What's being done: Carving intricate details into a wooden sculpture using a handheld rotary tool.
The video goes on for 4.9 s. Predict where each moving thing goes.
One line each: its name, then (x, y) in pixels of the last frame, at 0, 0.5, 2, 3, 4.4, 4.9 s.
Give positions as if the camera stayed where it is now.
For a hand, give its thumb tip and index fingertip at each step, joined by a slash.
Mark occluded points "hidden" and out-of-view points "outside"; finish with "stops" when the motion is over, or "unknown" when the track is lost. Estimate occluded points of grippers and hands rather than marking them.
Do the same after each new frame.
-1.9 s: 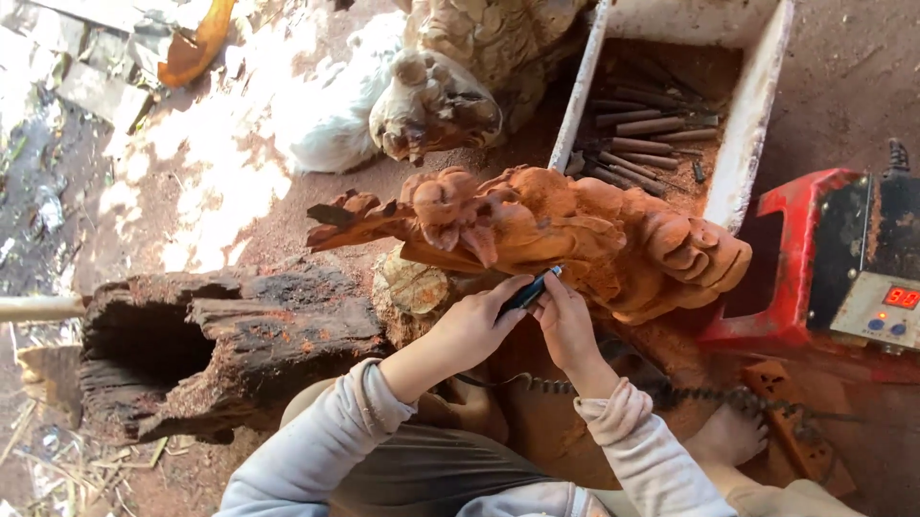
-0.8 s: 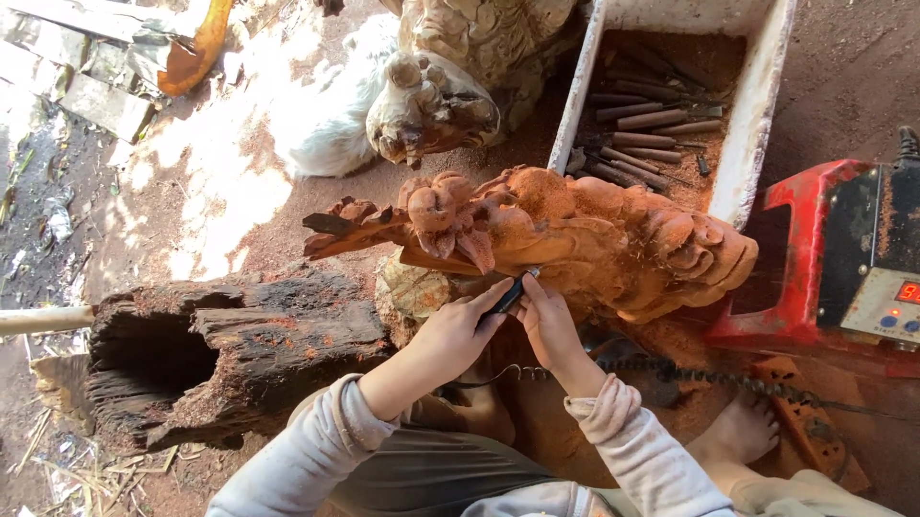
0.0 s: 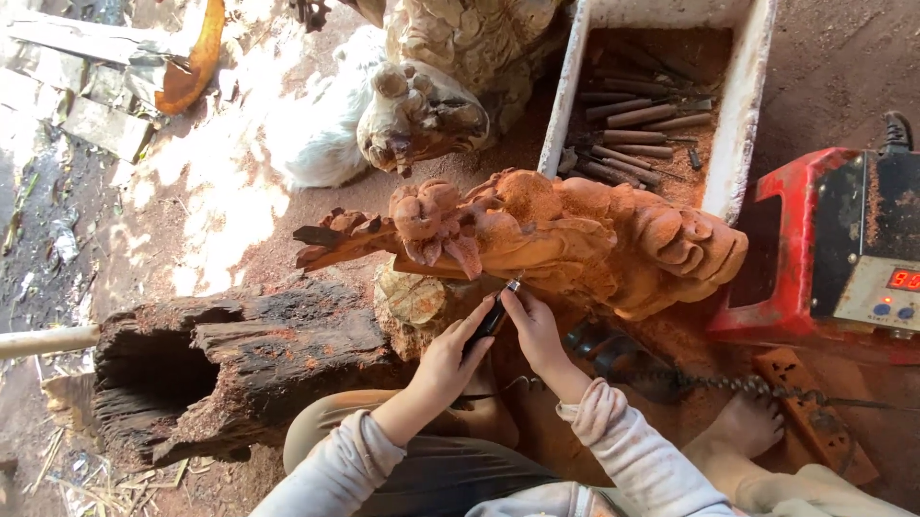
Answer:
black rotary carving handpiece: (492, 316) (506, 316) (511, 291) (529, 309) (539, 291) (539, 289)
left hand: (488, 339)/(491, 294) (508, 337)/(509, 292) (494, 314)/(504, 271) (523, 333)/(535, 291) (521, 308)/(532, 276) (522, 304)/(538, 271)
right hand: (508, 294)/(496, 292) (516, 287)/(500, 298) (542, 271)/(523, 280) (546, 282)/(523, 298) (560, 272)/(542, 292) (563, 274)/(540, 287)

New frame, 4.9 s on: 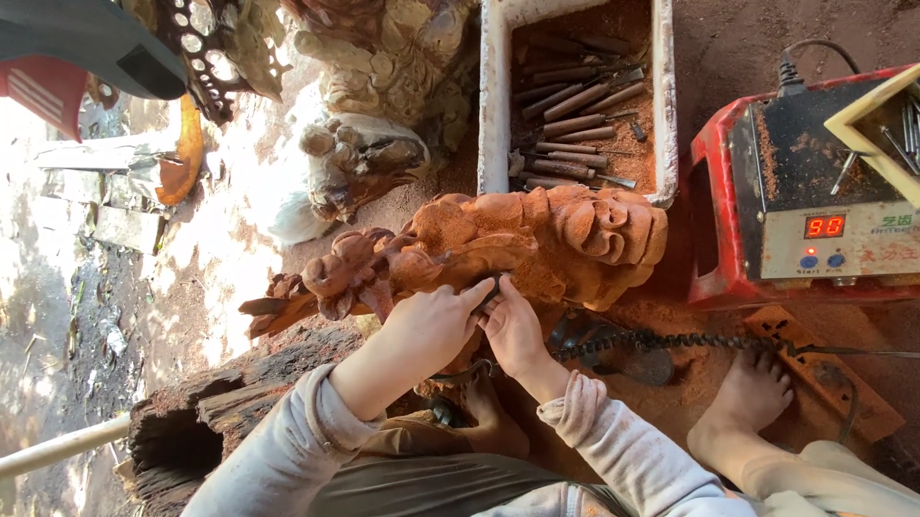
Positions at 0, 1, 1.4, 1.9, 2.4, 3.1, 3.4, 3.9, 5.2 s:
black rotary carving handpiece: (486, 296) (470, 339) (476, 337) (474, 339) (488, 332) (544, 322) (559, 282) (527, 258) (547, 249)
left hand: (467, 315)/(483, 278) (482, 377)/(457, 327) (494, 358)/(461, 314) (492, 359)/(459, 317) (501, 356)/(478, 309) (559, 350)/(531, 316) (600, 305)/(589, 268) (569, 255)/(585, 219) (568, 245)/(588, 221)
right hand: (509, 275)/(486, 294) (469, 320)/(460, 328) (465, 316)/(487, 337) (456, 318)/(477, 335) (471, 308)/(483, 332) (527, 302)/(537, 316) (529, 297)/(542, 284) (490, 288)/(524, 268) (539, 264)/(563, 245)

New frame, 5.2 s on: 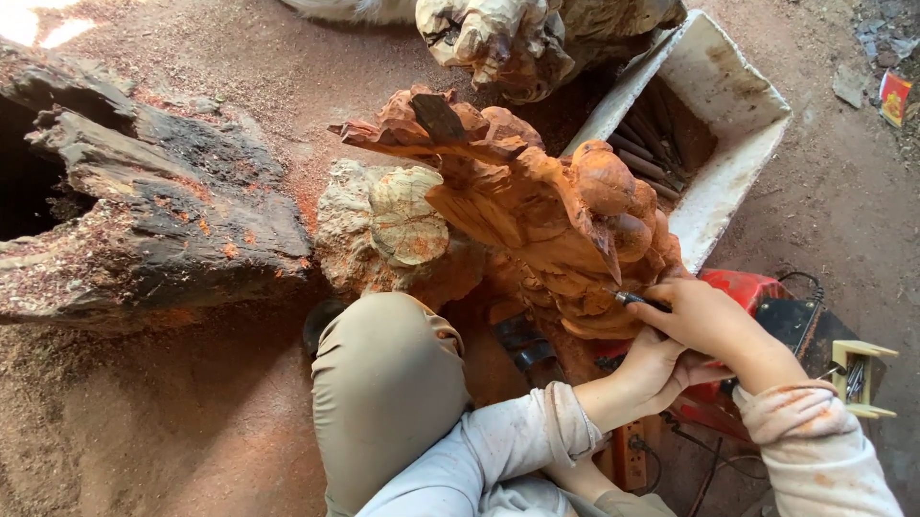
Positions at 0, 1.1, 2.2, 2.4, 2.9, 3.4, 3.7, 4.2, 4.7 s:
black rotary carving handpiece: (647, 304) (635, 324) (596, 338) (596, 333) (598, 332) (600, 331) (605, 324) (590, 306) (607, 319)
left hand: (700, 326)/(712, 319) (670, 351)/(660, 331) (609, 361)/(602, 330) (609, 350)/(602, 336) (611, 345)/(599, 339) (634, 354)/(604, 344) (643, 350)/(606, 329) (607, 327)/(576, 303) (630, 345)/(602, 313)
right hand: (638, 311)/(648, 307) (621, 327)/(625, 324) (601, 316)/(594, 322) (603, 311)/(590, 318) (604, 308)/(588, 321) (602, 300)/(575, 315) (609, 295)/(580, 303) (608, 297)/(577, 286) (615, 307)/(592, 308)

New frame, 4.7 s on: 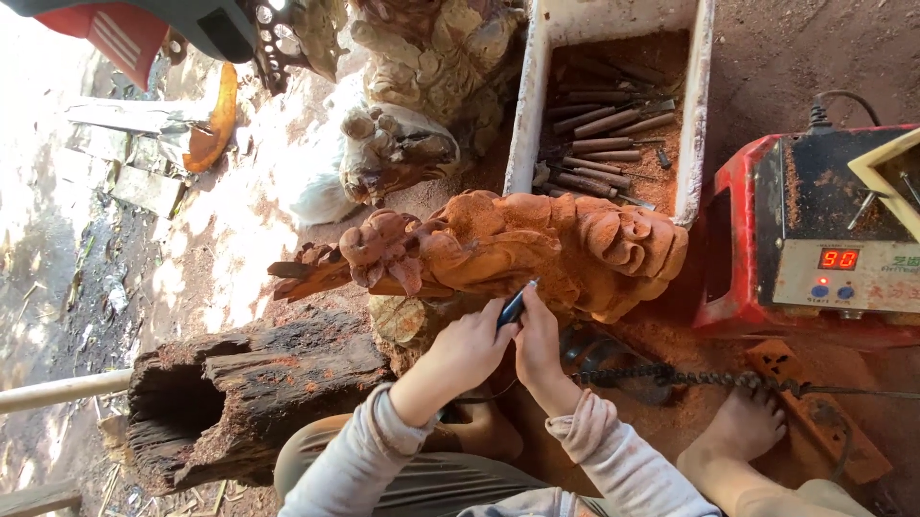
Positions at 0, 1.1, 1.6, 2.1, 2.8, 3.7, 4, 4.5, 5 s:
black rotary carving handpiece: (512, 307) (563, 319) (594, 272) (590, 267) (592, 266) (593, 269) (594, 268) (581, 271) (576, 276)
left hand: (509, 326)/(500, 306) (578, 337)/(570, 311) (645, 296)/(637, 264) (652, 284)/(639, 250) (661, 280)/(651, 249) (651, 284)/(637, 257) (646, 288)/(625, 259) (620, 288)/(607, 263) (613, 288)/(603, 265)
right hand: (528, 289)/(513, 302) (551, 303)/(563, 304) (548, 284)/(562, 265) (542, 284)/(550, 265) (536, 283)/(547, 266) (547, 287)/(559, 271) (546, 284)/(561, 270) (542, 286)/(561, 271) (538, 290)/(558, 272)

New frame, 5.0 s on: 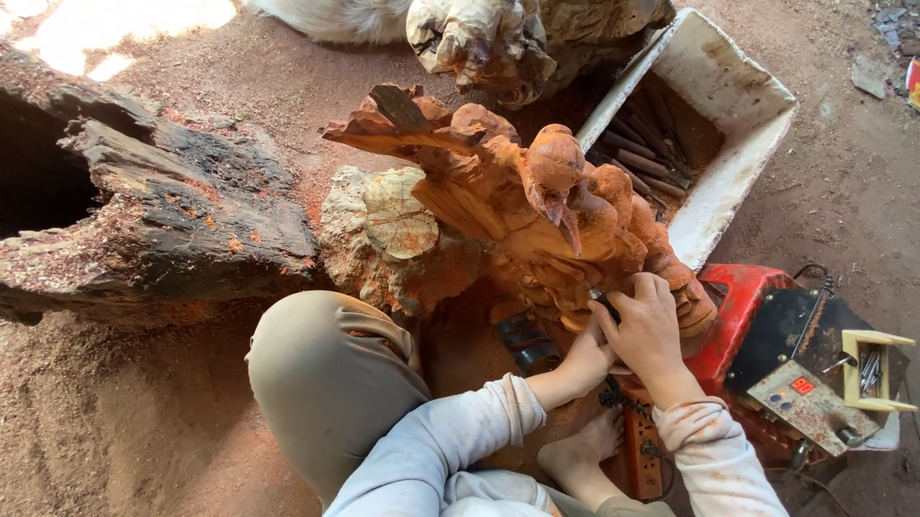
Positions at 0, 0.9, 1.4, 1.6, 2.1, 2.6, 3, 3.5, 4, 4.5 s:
black rotary carving handpiece: (609, 309) (600, 309) (626, 301) (624, 300) (623, 293) (625, 294) stops
left hand: (631, 336)/(610, 306) (618, 337)/(601, 305) (655, 333)/(642, 304) (658, 331)/(643, 301) (663, 325)/(652, 298) (668, 326)/(660, 304) (669, 323)/(667, 306) (677, 326)/(668, 306) (672, 326)/(663, 304) (667, 329)/(656, 308)
right hand: (589, 306)/(609, 300) (582, 303)/(606, 308) (607, 296)/(625, 293) (602, 295)/(625, 296) (603, 293)/(626, 291) (606, 298)/(632, 292) (609, 299)/(633, 293) (614, 303)/(638, 295) (610, 303)/(635, 297) (605, 300)/(631, 296)

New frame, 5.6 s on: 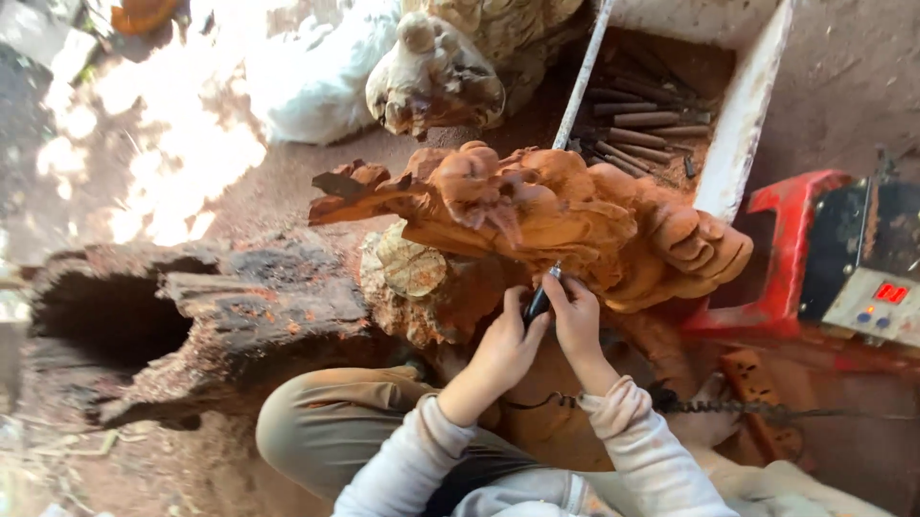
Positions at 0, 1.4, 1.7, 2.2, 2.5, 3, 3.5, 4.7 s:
black rotary carving handpiece: (540, 299) (522, 292) (538, 288) (560, 283) (571, 280) (569, 273) (595, 299) (640, 299)
left hand: (544, 315)/(530, 296) (531, 311)/(532, 268) (546, 306)/(548, 265) (566, 295)/(568, 260) (569, 297)/(574, 261) (570, 286)/(577, 251) (604, 327)/(593, 287) (649, 300)/(642, 268)
right hand: (541, 274)/(537, 288) (536, 270)/(518, 279) (549, 268)/(531, 274) (576, 255)/(553, 267) (588, 256)/(563, 269) (585, 257)/(554, 259) (606, 279)/(592, 289) (618, 274)/(633, 285)

